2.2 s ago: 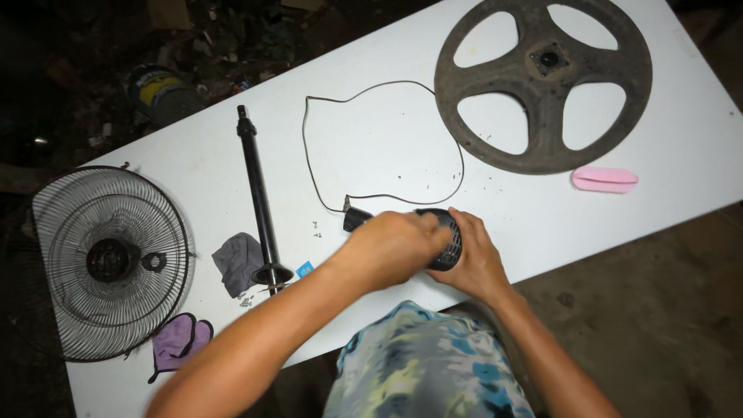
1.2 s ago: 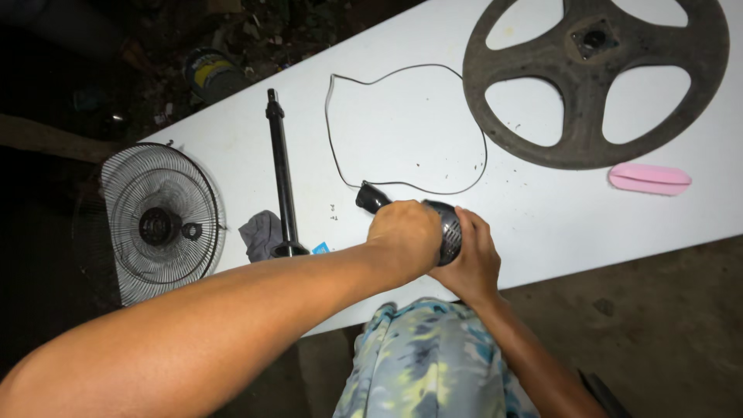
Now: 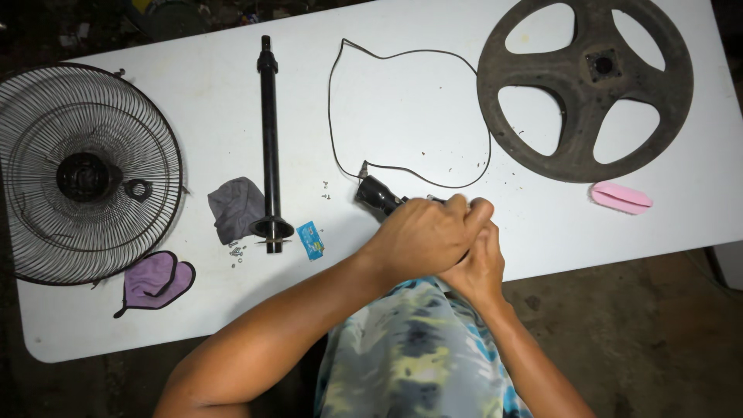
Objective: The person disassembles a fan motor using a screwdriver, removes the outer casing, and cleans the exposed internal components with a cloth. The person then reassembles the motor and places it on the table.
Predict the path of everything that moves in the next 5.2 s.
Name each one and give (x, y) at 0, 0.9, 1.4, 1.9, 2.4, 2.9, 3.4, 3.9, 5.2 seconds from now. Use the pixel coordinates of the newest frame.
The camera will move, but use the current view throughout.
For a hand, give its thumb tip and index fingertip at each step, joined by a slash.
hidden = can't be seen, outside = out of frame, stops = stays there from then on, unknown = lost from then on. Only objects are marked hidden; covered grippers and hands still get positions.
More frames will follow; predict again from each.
fan motor with shaft, neck and cord: (401, 209) (401, 200) (399, 194) (403, 198) (401, 200) (394, 200) (389, 200) (397, 202) (438, 226)
black vented motor casing: hidden hidden hidden hidden hidden hidden (468, 248) hidden (459, 227)
left hand: (478, 233)/(471, 214) (494, 239)/(486, 203) (504, 226)/(494, 189) (500, 225)/(498, 195) (498, 232)/(498, 197) (494, 233)/(490, 186) (503, 234)/(477, 195) (497, 236)/(492, 204) (449, 221)/(433, 203)
right hand: (425, 254)/(464, 212) (449, 237)/(480, 204) (434, 250)/(465, 211) (438, 251)/(463, 218) (438, 246)/(463, 207) (439, 248)/(478, 203) (432, 256)/(457, 223) (438, 249)/(460, 215) (435, 255)/(481, 201)

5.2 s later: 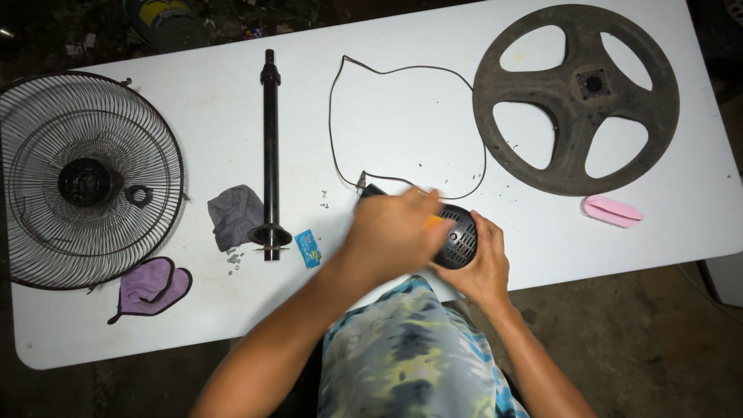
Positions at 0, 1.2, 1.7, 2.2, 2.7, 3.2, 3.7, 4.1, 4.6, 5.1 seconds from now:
orange-handled screwdriver: (434, 222) (348, 256) stops
fan motor with shaft, neck and cord: (434, 236) (417, 236) (425, 235) (423, 235) (420, 249) (432, 257) (446, 241) (450, 236) (444, 239) (434, 237)
black vented motor casing: (455, 237) (439, 242) (451, 239) (447, 238) (445, 248) (458, 253) (472, 238) (477, 236) (470, 237) (464, 236)
black slotted motor cover plate: hidden (401, 248) (411, 248) (408, 247) (407, 268) (401, 271) (338, 237) (318, 159) (328, 141) (310, 135)
left hand: (445, 230)/(429, 212) (427, 285)/(393, 239) (424, 280)/(398, 243) (423, 287)/(395, 242) (409, 223)/(401, 240) (386, 239)/(391, 255) (320, 202)/(329, 210) (285, 159)/(308, 170) (334, 163)/(304, 157) (425, 251)/(416, 247)
right hand: (431, 264)/(476, 212) (459, 230)/(445, 241) (461, 227)/(453, 228) (462, 225)/(445, 233) (459, 237)/(443, 242) (475, 243)/(452, 249) (489, 228)/(465, 231) (496, 224)/(469, 230) (491, 228)/(469, 232) (483, 229)/(475, 231)

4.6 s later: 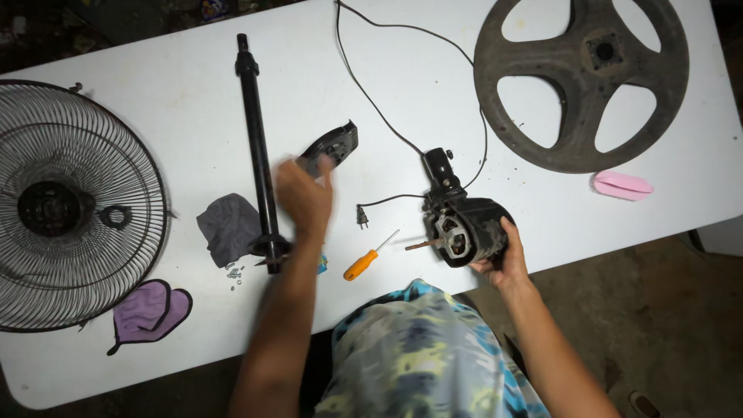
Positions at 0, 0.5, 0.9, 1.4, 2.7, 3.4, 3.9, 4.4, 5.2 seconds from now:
fan motor with shaft, neck and cord: (455, 231) (446, 231) (442, 228) (439, 224) (420, 224) (424, 241) (437, 266) (405, 254) (421, 235)
black vented motor casing: (483, 228) (477, 227) (472, 224) (467, 220) (442, 220) (447, 242) (466, 270) (428, 252) (453, 225)
black slotted motor cover plate: (331, 149) (301, 136) stops
short black pin: hidden hidden hidden hidden hidden (463, 263) hidden hidden (373, 195)
left hand: (334, 165)/(299, 160) (439, 248)/(427, 244) (442, 242)/(424, 250) (438, 241)/(424, 246) (420, 243)/(407, 247) (421, 256)/(407, 263) (430, 291)/(417, 300) (410, 286)/(404, 285) (414, 246)/(403, 248)
right hand: (506, 218)/(480, 222) (497, 220)/(486, 220) (492, 212)/(478, 215) (496, 231)/(487, 254) (462, 234)/(456, 245) (468, 271)/(459, 272) (485, 302)/(485, 315) (562, 293)/(557, 317) (375, 201)/(376, 192)

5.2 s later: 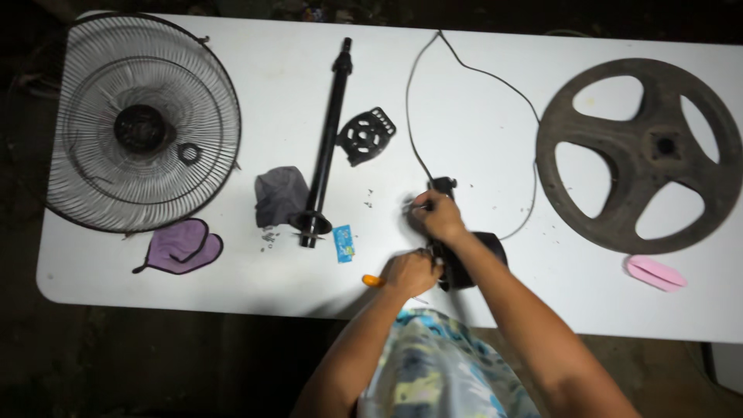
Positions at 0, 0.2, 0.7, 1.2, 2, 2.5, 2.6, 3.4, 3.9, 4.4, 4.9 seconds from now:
fan motor with shaft, neck and cord: (448, 258) (449, 242) (446, 251) (465, 250) (462, 244) (464, 247) (464, 247) (459, 247) (472, 245) (534, 236) (539, 206)
black vented motor casing: (481, 258) (481, 257) (473, 264) (525, 265) (571, 283) (599, 281) stops
short black pin: (416, 207) (394, 209) (398, 206) (398, 206) (398, 206) (398, 206) (398, 206) (398, 206) (398, 206) (398, 206) hidden
left hand: (439, 265)/(426, 265) (435, 271)/(429, 269) (443, 263)/(429, 257) (448, 253)/(433, 252) (438, 247)/(427, 246) (440, 250)/(425, 242) (431, 244)/(420, 238) (424, 251)/(422, 246) (437, 249)/(430, 254) (491, 233)/(477, 239) (502, 211)/(489, 213)
right hand: (416, 213)/(419, 205) (389, 214)/(391, 200) (507, 262)/(500, 270) (566, 266)/(546, 268) (620, 294)/(602, 285) (578, 289)/(656, 293) (573, 287)/(655, 288) (517, 296)/(522, 290) (488, 303)/(489, 296) (491, 281)/(526, 249) (524, 267)/(509, 245)

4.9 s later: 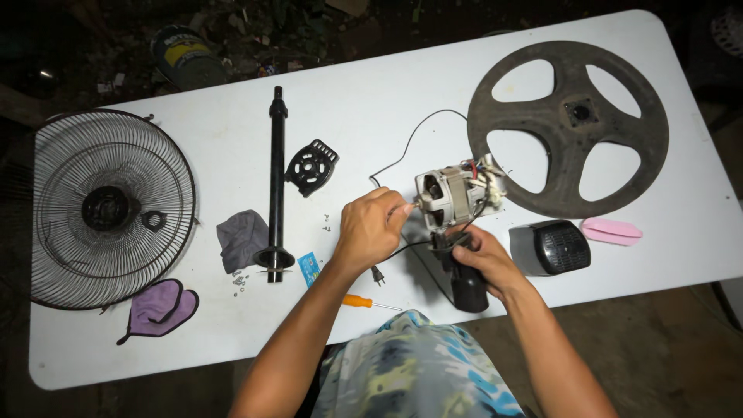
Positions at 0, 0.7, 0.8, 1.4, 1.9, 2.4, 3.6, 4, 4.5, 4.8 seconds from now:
fan motor with shaft, neck and cord: (455, 195) (496, 231) (505, 233) (526, 235) (537, 239) (550, 236) (528, 234) (478, 233) (465, 237) (462, 240)
left hand: (408, 207)/(401, 212) (422, 252)/(418, 225) (420, 263)/(407, 211) (395, 236)/(395, 263) (400, 230)/(402, 267) (418, 290)/(406, 238) (400, 219)/(406, 244) (386, 196)/(394, 208) (370, 190)/(385, 207) (377, 205)/(381, 203)
right hand: (458, 254)/(449, 238) (454, 285)/(461, 240) (459, 286)/(466, 241) (479, 286)/(486, 248) (482, 287)/(494, 241) (491, 295)/(497, 243) (472, 283)/(494, 237) (443, 284)/(475, 237) (437, 284)/(468, 241) (437, 289)/(466, 245)

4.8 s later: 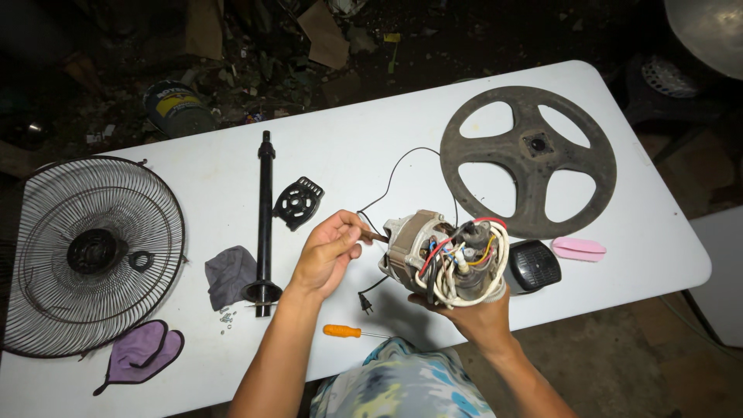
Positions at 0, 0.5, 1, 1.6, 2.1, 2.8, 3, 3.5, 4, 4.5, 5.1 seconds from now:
fan motor with shaft, neck and cord: (438, 254) (438, 272) (477, 264) (480, 239) (463, 233) (449, 255) (448, 250) (469, 240) (458, 258) (454, 259) (427, 254)
gray cloth: (230, 275) (230, 275) (230, 275) (230, 275) (230, 275) (224, 263) (202, 225) (280, 217) (353, 186) (343, 182) (332, 255)
left hand: (359, 225)/(363, 224) (354, 226)/(359, 245) (330, 257)/(337, 251) (294, 308)/(299, 309) (242, 327)/(242, 325) (219, 261)/(200, 259) (208, 236)/(188, 211) (279, 219)/(292, 193) (359, 202)/(387, 188) (329, 179)/(340, 152) (330, 245)/(340, 230)
right hand: (418, 301)/(441, 258) (453, 299)/(464, 275) (439, 308)/(455, 275) (448, 283)/(460, 269) (439, 278)/(451, 272) (416, 300)/(433, 274) (415, 295)/(429, 265) (437, 289)/(445, 255) (441, 308)/(441, 269) (438, 284)/(449, 247) (417, 284)/(438, 261)

